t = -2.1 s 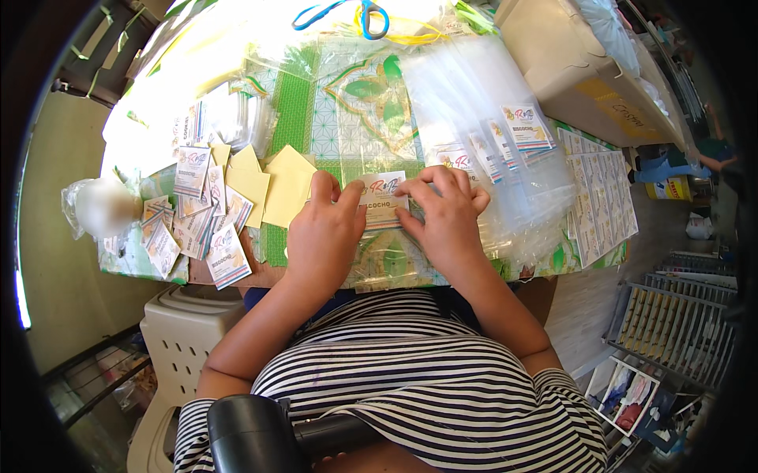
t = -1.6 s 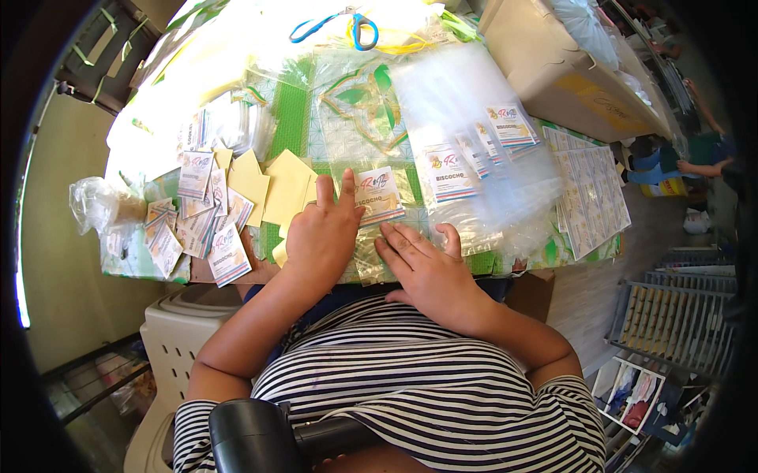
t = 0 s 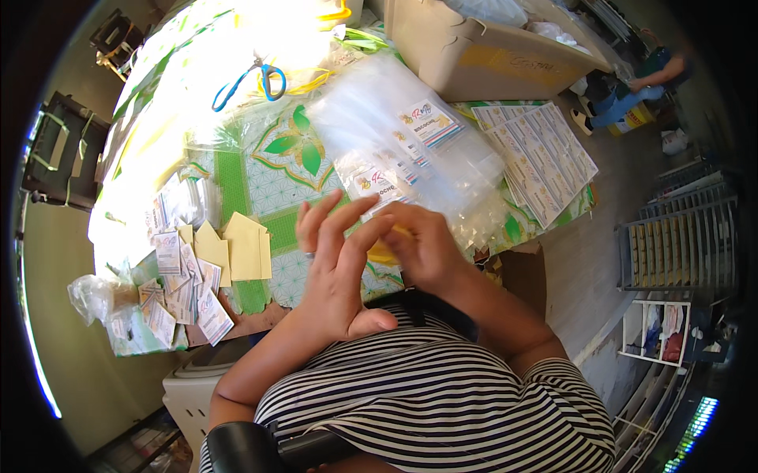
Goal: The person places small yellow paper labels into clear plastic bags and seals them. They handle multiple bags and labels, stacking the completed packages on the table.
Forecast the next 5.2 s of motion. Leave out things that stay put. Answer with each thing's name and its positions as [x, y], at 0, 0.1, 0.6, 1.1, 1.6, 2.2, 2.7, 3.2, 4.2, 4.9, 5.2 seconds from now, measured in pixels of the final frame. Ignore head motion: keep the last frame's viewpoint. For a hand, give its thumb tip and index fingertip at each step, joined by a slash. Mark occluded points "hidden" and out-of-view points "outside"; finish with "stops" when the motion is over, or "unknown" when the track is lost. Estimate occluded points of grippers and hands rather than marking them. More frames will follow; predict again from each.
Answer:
yellow label backing paper: [381, 251] [510, 222] [525, 314] hidden hidden hidden hidden hidden hidden hidden hidden
stack of labeled clear plastic bags: [405, 148] [405, 148] [405, 148] [396, 153] [385, 167] [337, 155] [339, 177] [350, 172] [350, 199] stops
left hand: [403, 311]/[368, 225] [305, 234]/[290, 189] [283, 176]/[307, 181] [333, 158]/[342, 163] [358, 175]/[353, 167] [382, 230]/[373, 201] [300, 261]/[240, 162] [312, 202]/[306, 162] [309, 231]/[314, 179] stops
right hand: [376, 235]/[374, 222] [520, 210]/[508, 225] [563, 222]/[570, 237] [401, 148]/[434, 119] [376, 156]/[408, 138] [384, 178]/[368, 116] [387, 190]/[368, 150] [383, 197]/[368, 150] [386, 190]/[382, 171] [390, 216]/[383, 176] [392, 217]/[381, 173]

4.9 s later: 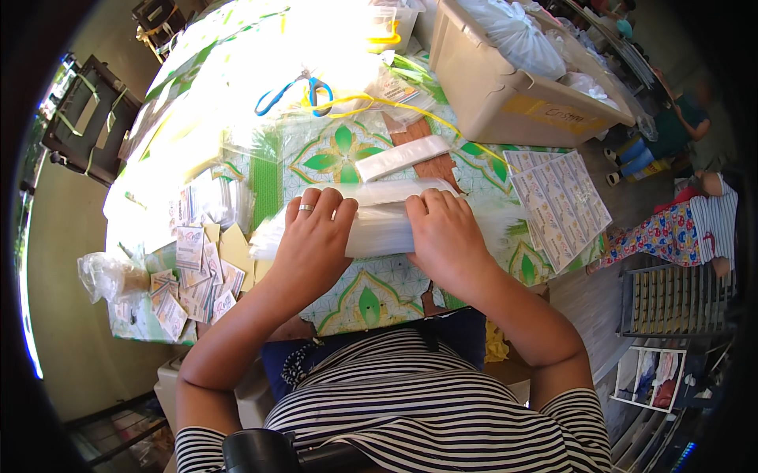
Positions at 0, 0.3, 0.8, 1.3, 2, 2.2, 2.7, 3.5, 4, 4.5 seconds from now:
stack of labeled clear plastic bags: [384, 227] [384, 233] [390, 207] [400, 256] [388, 213] [395, 215] [418, 211] [414, 210] [414, 216] [508, 191]
left hand: [341, 256]/[350, 205] [342, 256]/[348, 209] [335, 219]/[348, 202] [356, 280]/[360, 255] [314, 254]/[282, 166] [330, 244]/[321, 191] [325, 245]/[319, 216] [336, 240]/[322, 203] [338, 244]/[325, 212] [472, 179]/[463, 174]
right hand: [416, 251]/[416, 212] [418, 252]/[414, 209] [443, 227]/[432, 200] [433, 271]/[424, 253] [443, 233]/[420, 186] [442, 244]/[425, 185] [483, 255]/[549, 187] [483, 237]/[509, 184] [480, 237]/[487, 207] [570, 181]/[565, 178]

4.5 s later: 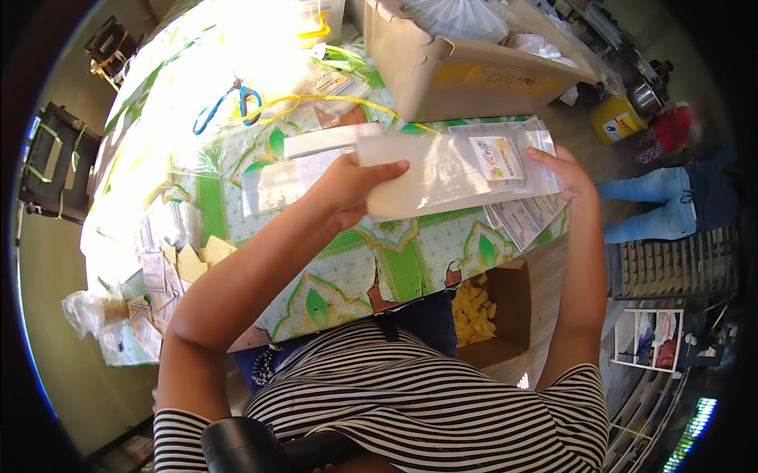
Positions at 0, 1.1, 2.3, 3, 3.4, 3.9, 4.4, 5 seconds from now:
stack of labeled clear plastic bags: [456, 169] [479, 139] stops
loose pile of printed labels with yellow backs: [166, 281] [166, 281] [166, 281] [166, 281] [166, 281] [166, 281] [173, 303] [156, 307]
left hand: [406, 164]/[401, 158] [433, 132]/[417, 134] [443, 161]/[435, 150] [446, 147]/[432, 145] [433, 182]/[442, 139] [261, 274]/[244, 239] [221, 331]/[156, 322] [208, 326]/[162, 310]
right hand: [528, 149]/[524, 147] [549, 137]/[554, 147] [496, 186]/[490, 175] [449, 202]/[436, 184] [554, 155]/[553, 162] [497, 138]/[528, 131] [233, 307]/[220, 242] [190, 289]/[180, 244]

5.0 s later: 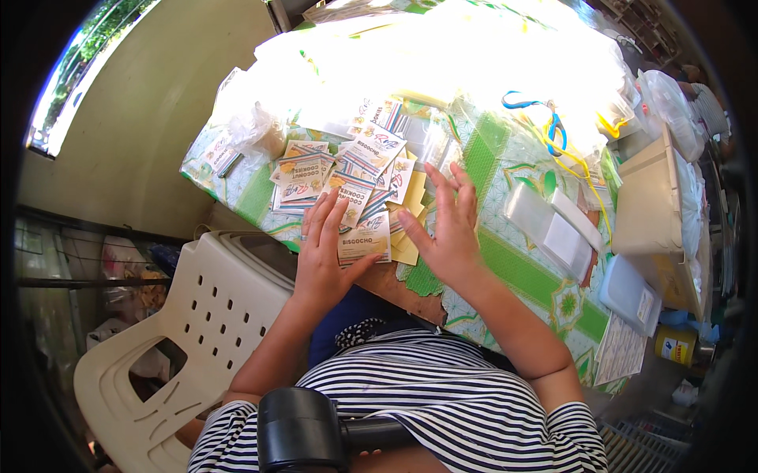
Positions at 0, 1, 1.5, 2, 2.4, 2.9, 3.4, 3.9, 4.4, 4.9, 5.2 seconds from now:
thick stack of unlabeled clear plastic bags: hidden hidden hidden hidden hidden [534, 102] [564, 115] [564, 115] [544, 214] [608, 217] [596, 233]
left hand: [375, 254]/[346, 199] [405, 246]/[409, 232] [437, 103]/[441, 77] [481, 58]/[468, 58] [499, 58]/[477, 49] [506, 60]/[501, 56] [557, 52]/[542, 56] [567, 126]/[535, 67] [486, 250]/[462, 146] [613, 254]/[595, 117] [643, 202]/[621, 99]
right hand: [401, 215]/[429, 170] [539, 250]/[556, 222] [543, 250]/[563, 233] [538, 251]/[554, 237] [536, 254]/[553, 238] [536, 252]/[553, 237] [548, 232]/[582, 210] [602, 121]/[602, 88] [656, 122]/[649, 124] [668, 212]/[640, 139] [601, 246]/[621, 160]

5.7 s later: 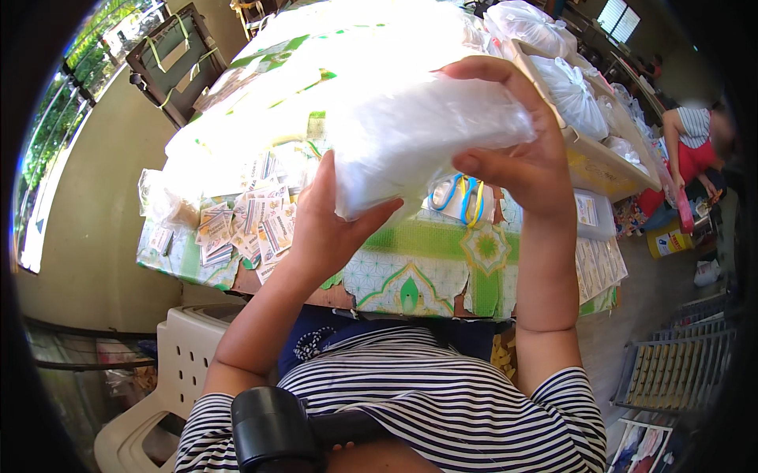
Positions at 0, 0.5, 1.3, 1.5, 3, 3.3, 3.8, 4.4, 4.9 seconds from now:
thick stack of unlabeled clear plastic bags: [415, 140] [421, 248] [426, 250] [426, 249] [416, 254] [420, 250] [420, 253] [426, 255] [499, 182]
clear plastic wrapper: hidden hidden hidden hidden [507, 260] [509, 266] [509, 280] [533, 277] [591, 121]
left hand: [387, 213]/[364, 158] [451, 307]/[454, 257] [318, 274]/[335, 252] [327, 272]/[343, 241] [487, 277]/[476, 217] [487, 272]/[475, 214] [482, 277]/[498, 252] [482, 293]/[486, 228] [502, 275]/[492, 166]
right hand: [455, 175]/[451, 75] [530, 252]/[527, 230] [496, 292]/[506, 260] [486, 276]/[497, 248] [490, 267]/[503, 271] [495, 263]/[498, 273] [485, 286]/[502, 294] [550, 264]/[541, 266] [632, 211]/[583, 105]

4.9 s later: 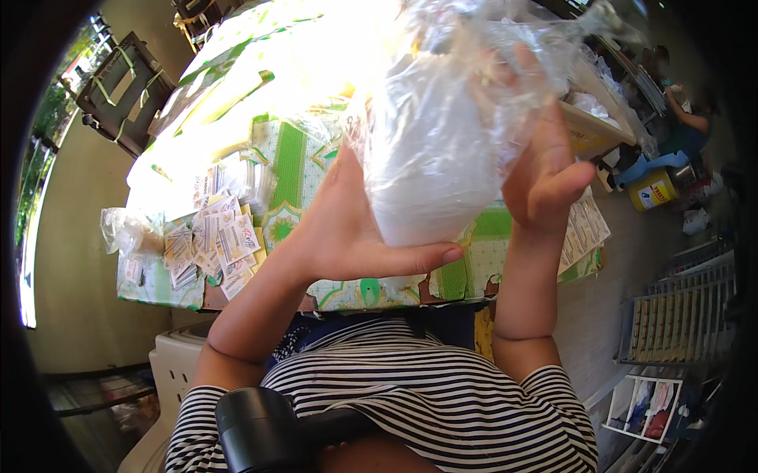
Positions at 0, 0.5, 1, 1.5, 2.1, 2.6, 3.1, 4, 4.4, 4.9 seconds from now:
thick stack of unlabeled clear plastic bags: [424, 160] [423, 166] [331, 186] [326, 203] [355, 250] [325, 250] [297, 229] [357, 208] [350, 214] [346, 223]
clear plastic wrapper: [509, 65] hidden hidden hidden hidden [660, 83] [576, 70] stops
left hand: [445, 262]/[423, 142] [419, 277]/[428, 223] [371, 258]/[368, 144] [267, 285]/[297, 159] [267, 257]/[276, 247] [234, 278]/[248, 263] [216, 275]/[234, 256] [355, 345]/[363, 320] [269, 203]/[289, 192] [292, 205]/[308, 187]
right hand: [590, 171]/[521, 56] [403, 275]/[429, 155] [402, 283]/[413, 196] [411, 285]/[399, 202] [441, 278]/[428, 213] [667, 127]/[674, 123] [409, 246]/[412, 259] [338, 165]/[351, 157] [335, 164]/[366, 157] [407, 184]/[389, 175]

